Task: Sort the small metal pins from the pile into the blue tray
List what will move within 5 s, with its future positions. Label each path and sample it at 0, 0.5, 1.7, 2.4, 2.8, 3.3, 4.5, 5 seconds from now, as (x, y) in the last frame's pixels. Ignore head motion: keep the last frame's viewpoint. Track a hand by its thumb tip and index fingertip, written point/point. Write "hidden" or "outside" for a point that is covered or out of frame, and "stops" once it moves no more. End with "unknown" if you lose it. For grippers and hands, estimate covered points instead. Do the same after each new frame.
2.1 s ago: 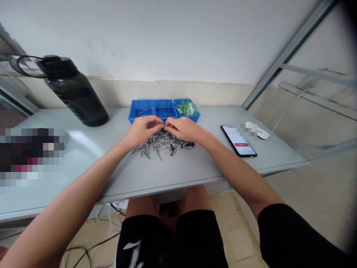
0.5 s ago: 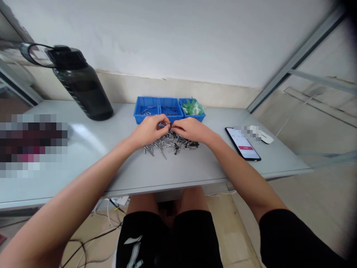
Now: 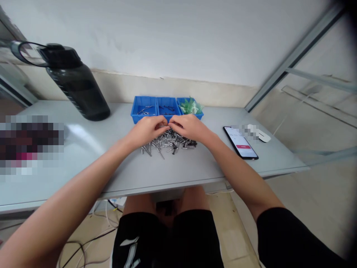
small silver metal pin: (168, 124) (168, 124) (145, 109) hidden hidden hidden hidden hidden
left hand: (168, 129)/(166, 129) (165, 124)/(166, 126) (145, 113)/(144, 110) (162, 124)/(162, 126) (161, 123)/(161, 125) (164, 124)/(164, 125) (164, 127)/(165, 128) (162, 128)/(163, 129)
right hand: (170, 125)/(171, 129) (170, 125)/(171, 130) (167, 135)/(169, 137) (172, 120)/(172, 121) (171, 123)/(171, 124) (170, 123)/(169, 124) (168, 128)/(170, 131) (169, 124)/(167, 125)

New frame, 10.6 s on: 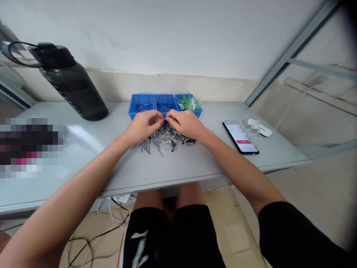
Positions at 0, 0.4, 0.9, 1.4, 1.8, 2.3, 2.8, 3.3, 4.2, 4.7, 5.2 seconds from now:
small silver metal pin: (164, 119) (162, 119) (165, 120) (164, 118) (164, 119) (165, 120) (164, 119) (165, 119) (141, 109) (140, 109) hidden
left hand: (163, 122)/(164, 121) (162, 121)/(161, 121) (164, 120)/(163, 121) (163, 121)/(162, 121) (164, 121)/(163, 121) (163, 121)/(164, 121) (164, 122)/(163, 122) (163, 121)/(163, 120) (136, 110)/(136, 110) (135, 111)/(136, 109) (155, 123)/(157, 121)
right hand: (168, 120)/(167, 122) (168, 120)/(168, 122) (168, 122)/(167, 124) (166, 120)/(165, 119) (168, 119)/(168, 121) (168, 122)/(168, 123) (167, 121)/(165, 118) (169, 119)/(168, 122) (169, 129)/(168, 130) (168, 128)/(167, 130) (167, 139)/(168, 140)

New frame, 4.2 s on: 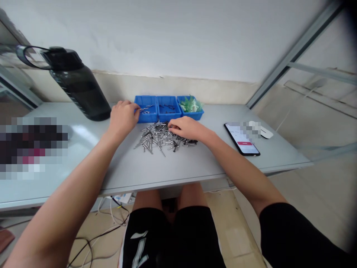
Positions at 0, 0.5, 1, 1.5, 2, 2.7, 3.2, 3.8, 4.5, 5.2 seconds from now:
left hand: (139, 110)/(139, 110) (138, 110)/(138, 109) (158, 123)/(159, 121) (162, 128)/(164, 127) (164, 126)/(163, 127) (163, 121)/(164, 121) (164, 123)/(164, 126) (165, 123)/(166, 125) (166, 120)/(167, 120) (162, 119)/(161, 119)
right hand: (170, 129)/(169, 130) (170, 128)/(169, 130) (169, 139)/(170, 139) (165, 138)/(165, 141) (168, 123)/(165, 124) (170, 120)/(168, 121) (168, 121)/(166, 122) (170, 118)/(167, 118) (168, 121)/(168, 124) (167, 120)/(166, 118)

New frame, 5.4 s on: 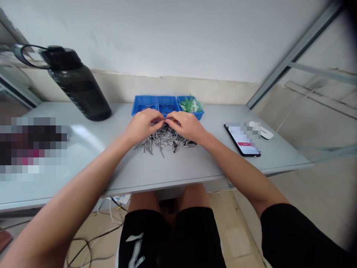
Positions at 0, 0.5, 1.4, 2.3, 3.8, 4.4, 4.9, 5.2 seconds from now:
right hand: (166, 122)/(166, 122) (168, 121)/(167, 123) (172, 116)/(172, 120) (173, 117)/(172, 121) (170, 123)/(166, 122) (171, 122)/(165, 114) (171, 122)/(166, 117) (169, 123)/(164, 117)

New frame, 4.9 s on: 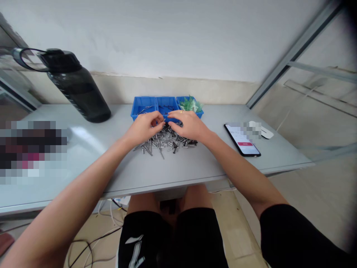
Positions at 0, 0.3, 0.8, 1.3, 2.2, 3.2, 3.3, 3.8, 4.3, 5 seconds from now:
small silver metal pin: (165, 120) (164, 121) (166, 123) (166, 123) (165, 124) (165, 124) (165, 122) (141, 111) hidden hidden
left hand: (164, 124)/(162, 124) (163, 125)/(163, 125) (166, 125)/(164, 125) (162, 125)/(162, 126) (159, 124)/(160, 125) (159, 124)/(160, 126) (159, 124)/(160, 125) (137, 112)/(136, 114) (159, 125)/(160, 126) (158, 133)/(158, 136)
right hand: (170, 123)/(166, 118) (169, 124)/(163, 118) (169, 123)/(167, 125) (171, 123)/(171, 126) (171, 123)/(171, 127) (172, 123)/(171, 126) (172, 123)/(170, 126) (170, 128)/(167, 127) (169, 137)/(171, 138) (170, 138)/(168, 142)

